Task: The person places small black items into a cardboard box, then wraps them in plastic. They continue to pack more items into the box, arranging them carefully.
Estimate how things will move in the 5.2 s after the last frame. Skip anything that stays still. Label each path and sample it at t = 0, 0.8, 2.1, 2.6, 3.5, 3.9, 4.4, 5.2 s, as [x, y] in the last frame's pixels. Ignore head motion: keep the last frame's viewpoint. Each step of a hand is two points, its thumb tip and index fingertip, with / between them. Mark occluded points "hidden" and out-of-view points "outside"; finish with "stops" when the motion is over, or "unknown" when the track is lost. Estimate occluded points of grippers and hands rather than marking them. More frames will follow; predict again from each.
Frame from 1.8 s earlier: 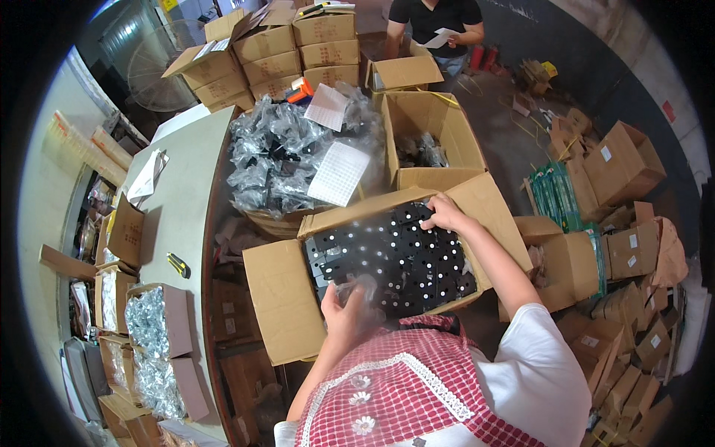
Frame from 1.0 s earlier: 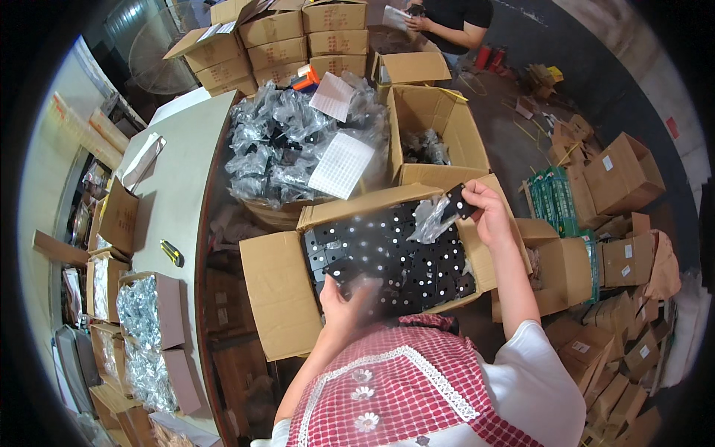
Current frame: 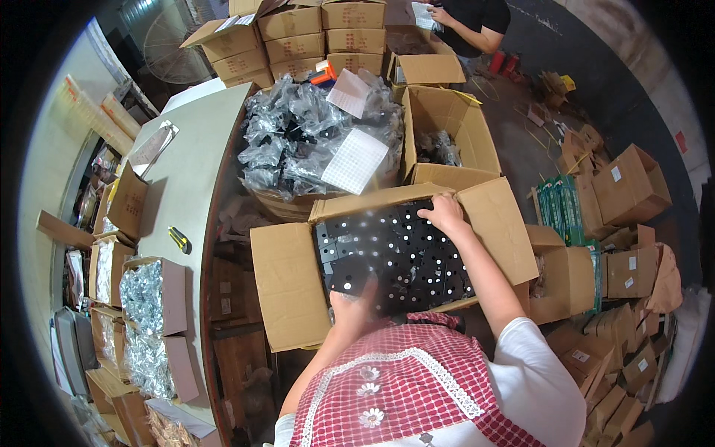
black metal leg in plastic sleeve: [350, 276] [343, 278] [401, 295] [333, 284] [288, 305] [315, 305] [305, 304] [333, 284]
black metal leg in plastic sleeve: [374, 279] [368, 277] [402, 267] [358, 267] [303, 283] [323, 279] [315, 279] [351, 265]
black metal leg in plastic sleeve: [426, 209] [434, 204] [407, 237] [379, 259] [296, 259] [310, 253] [300, 257] hidden
black metal leg in plastic sleeve: hidden hidden hidden hidden hidden [410, 214] [402, 217] [437, 230]
left hand: [374, 282]/[368, 278] [369, 282]/[361, 274] [413, 291]/[406, 256] [378, 301]/[381, 288] [330, 298]/[320, 283] [347, 296]/[341, 286] [338, 286]/[327, 274] [364, 277]/[355, 260]
right hand: [424, 214]/[436, 202] [435, 205]/[442, 200] [418, 230]/[407, 220] [415, 250]/[408, 237] [431, 207]/[434, 205] [404, 222]/[419, 215] [403, 225]/[413, 217] [476, 203]/[467, 199]

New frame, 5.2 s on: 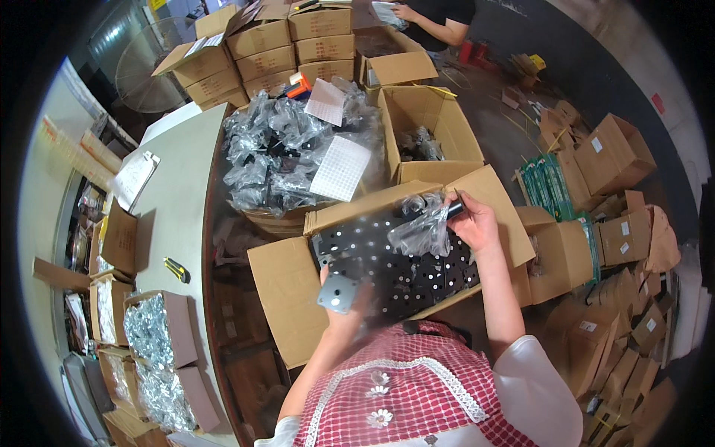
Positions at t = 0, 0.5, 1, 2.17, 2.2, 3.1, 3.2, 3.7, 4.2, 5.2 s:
black metal leg in plastic sleeve: [337, 293] [407, 295] [450, 318] [437, 147] [434, 150] hidden hidden hidden hidden hidden
black metal leg in plastic sleeve: [352, 272] [410, 268] [455, 284] hidden hidden hidden hidden hidden hidden hidden
black metal leg in plastic sleeve: [430, 226] [448, 272] [499, 282] hidden hidden hidden hidden hidden hidden hidden
black metal leg in plastic sleeve: hidden hidden hidden hidden hidden [387, 225] [393, 228] [404, 244] [406, 231] [400, 253]
left hand: [366, 282]/[355, 266] [431, 286]/[423, 259] [474, 264]/[453, 250] [366, 267]/[338, 260] [367, 267]/[338, 261] [381, 261]/[357, 249] [378, 265]/[360, 250] [384, 258]/[368, 235] [386, 238]/[373, 221] [395, 272]/[380, 248]
right hand: [465, 194]/[456, 192] [464, 251]/[455, 253] [525, 279]/[508, 241] [434, 144]/[439, 142] [433, 146]/[440, 141] [389, 232]/[399, 225] [396, 232]/[404, 225] [413, 244]/[416, 236] [413, 228]/[418, 226] [413, 243]/[408, 242]

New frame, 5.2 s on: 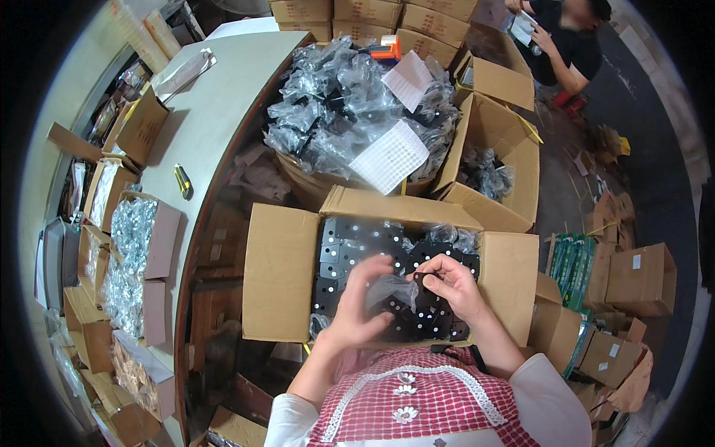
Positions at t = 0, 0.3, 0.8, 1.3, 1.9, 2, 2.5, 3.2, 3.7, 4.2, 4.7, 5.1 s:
black metal leg in plastic sleeve: [404, 286] [364, 291] [356, 288] [333, 287] [337, 290] [339, 290] [365, 305] [313, 294] [311, 295] [371, 285] [389, 298] [343, 307]
black metal leg in plastic sleeve: hidden hidden hidden [395, 253] [391, 259] [389, 261] [390, 290] [325, 271] [324, 273] [392, 273] [417, 299] [368, 298]
black metal leg in plastic sleeve: hidden hidden hidden hidden hidden hidden hidden [379, 241] [402, 251] [415, 240] [416, 262] [362, 276]
left hand: [390, 304]/[388, 273] [388, 295]/[384, 280] [363, 274]/[361, 258] [349, 277]/[350, 271] [349, 275]/[347, 266] [350, 274]/[348, 264] [385, 297]/[384, 272] [350, 291]/[344, 284] [344, 290]/[340, 282] [384, 280]/[382, 260] [404, 310]/[409, 280] [369, 317]/[366, 300]
right hand: [423, 282]/[419, 276] [394, 247]/[407, 243] [388, 245]/[406, 235] [390, 259]/[403, 246] [392, 265]/[402, 254] [389, 266]/[398, 254] [399, 274]/[399, 269] [384, 251]/[388, 232] [403, 257]/[399, 243] [432, 234]/[428, 234] [430, 255]/[424, 252] [451, 222]/[453, 212]

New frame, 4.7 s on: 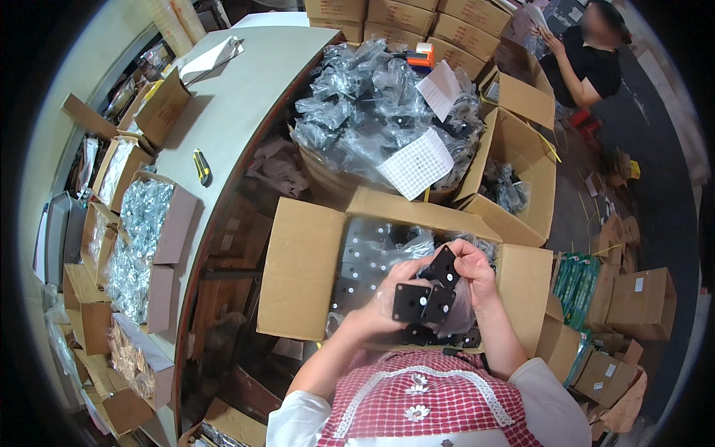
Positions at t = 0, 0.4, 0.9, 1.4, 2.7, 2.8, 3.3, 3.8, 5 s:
black metal leg in plastic sleeve: [410, 303] [361, 308] [314, 309] [321, 309] [299, 340] [302, 336] [367, 309] [498, 270] hidden
black metal leg in plastic sleeve: [438, 305] [387, 301] [320, 274] [327, 275] [294, 309] [297, 305] [360, 274] [510, 257] hidden
black metal leg in plastic sleeve: [442, 268] [383, 278] [332, 288] [340, 289] [309, 317] [313, 313] [387, 288] [512, 229] hidden
black metal leg in plastic sleeve: hidden hidden hidden hidden [384, 267] [388, 272] [439, 284] [535, 253] hidden
left hand: [424, 315]/[431, 286] [386, 320]/[384, 303] [355, 312]/[345, 294] [360, 313]/[357, 301] [331, 328]/[322, 317] [332, 326]/[324, 314] [389, 295]/[382, 278] [525, 261]/[526, 243] [392, 238]/[395, 228]
right hand: [457, 263]/[451, 260] [475, 232]/[478, 223] [444, 238]/[446, 229] [416, 248]/[429, 246] [384, 274]/[385, 258] [389, 274]/[386, 257] [457, 268]/[466, 260] [545, 241]/[549, 239] [406, 232]/[406, 220]

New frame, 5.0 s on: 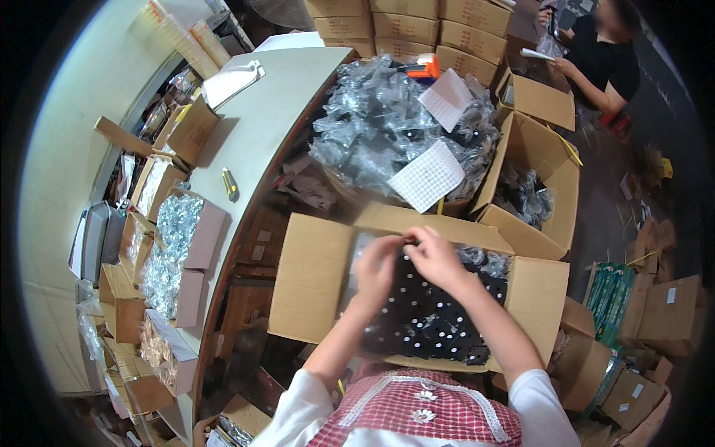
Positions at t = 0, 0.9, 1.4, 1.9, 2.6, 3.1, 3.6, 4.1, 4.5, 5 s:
black metal leg in plastic sleeve: [404, 244] [364, 265] [307, 291] [304, 300] [347, 249] [358, 226] [322, 245] [334, 269] [324, 290] [301, 303]
black metal leg in plastic sleeve: hidden hidden [374, 252] [378, 265] [392, 249] [400, 251] [383, 264] [379, 292] [382, 275] [303, 284]
left hand: [395, 250]/[398, 241] [360, 287]/[348, 260] [324, 286]/[327, 290] [322, 297]/[319, 293] [359, 256]/[355, 247] [368, 236]/[366, 231] [343, 255]/[346, 257] [357, 287]/[366, 273] [346, 297]/[342, 263] [333, 310]/[325, 285]
right hand: [411, 245]/[412, 232] [397, 287]/[397, 269] [370, 260]/[385, 241] [379, 273]/[376, 252] [395, 236]/[400, 236] [411, 239]/[414, 240] [398, 247]/[396, 250] [390, 272]/[384, 275] [385, 257]/[383, 257] [382, 271]/[383, 243]

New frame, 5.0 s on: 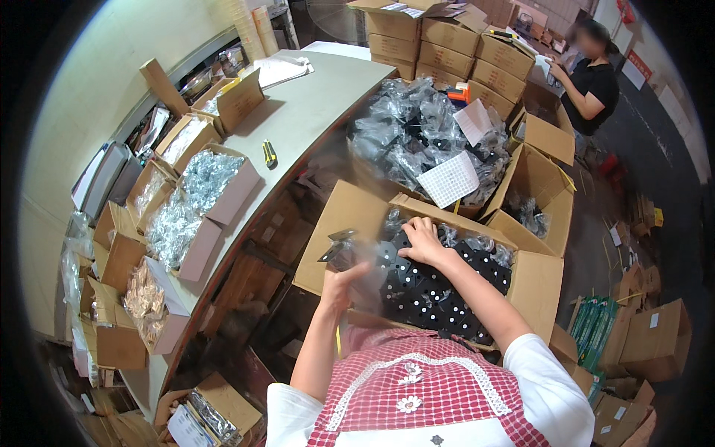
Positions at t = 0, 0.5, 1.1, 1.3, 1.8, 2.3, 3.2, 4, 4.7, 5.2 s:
black metal leg in plastic sleeve: [335, 256] [332, 275] [362, 294] [380, 301] [317, 312] [325, 309] hidden hidden hidden hidden
black metal leg in plastic sleeve: [342, 238] [335, 255] [388, 286] [406, 294] [310, 281] [319, 273] hidden hidden hidden hidden
black metal leg in plastic sleeve: [404, 240] [415, 249] [424, 252] [393, 257] [324, 294] [333, 289] hidden hidden hidden hidden
black metal leg in plastic sleeve: hidden hidden hidden hidden [390, 246] [420, 250] [464, 267] hidden hidden hidden
left hand: [367, 265]/[360, 244] [355, 274]/[356, 266] [396, 295]/[388, 265] [403, 301]/[398, 281] [344, 306]/[340, 299] [351, 304]/[348, 295] [468, 255]/[477, 243] [527, 243]/[522, 244] [365, 204]/[372, 198] [357, 268]/[363, 260]
right hand: [401, 253]/[405, 229] [413, 261]/[413, 244] [440, 244]/[443, 238] [406, 255]/[405, 253] [393, 253]/[393, 241] [431, 263]/[435, 255] [514, 242]/[504, 231] [561, 367]/[559, 364] [491, 267]/[489, 261] [393, 257]/[388, 248]

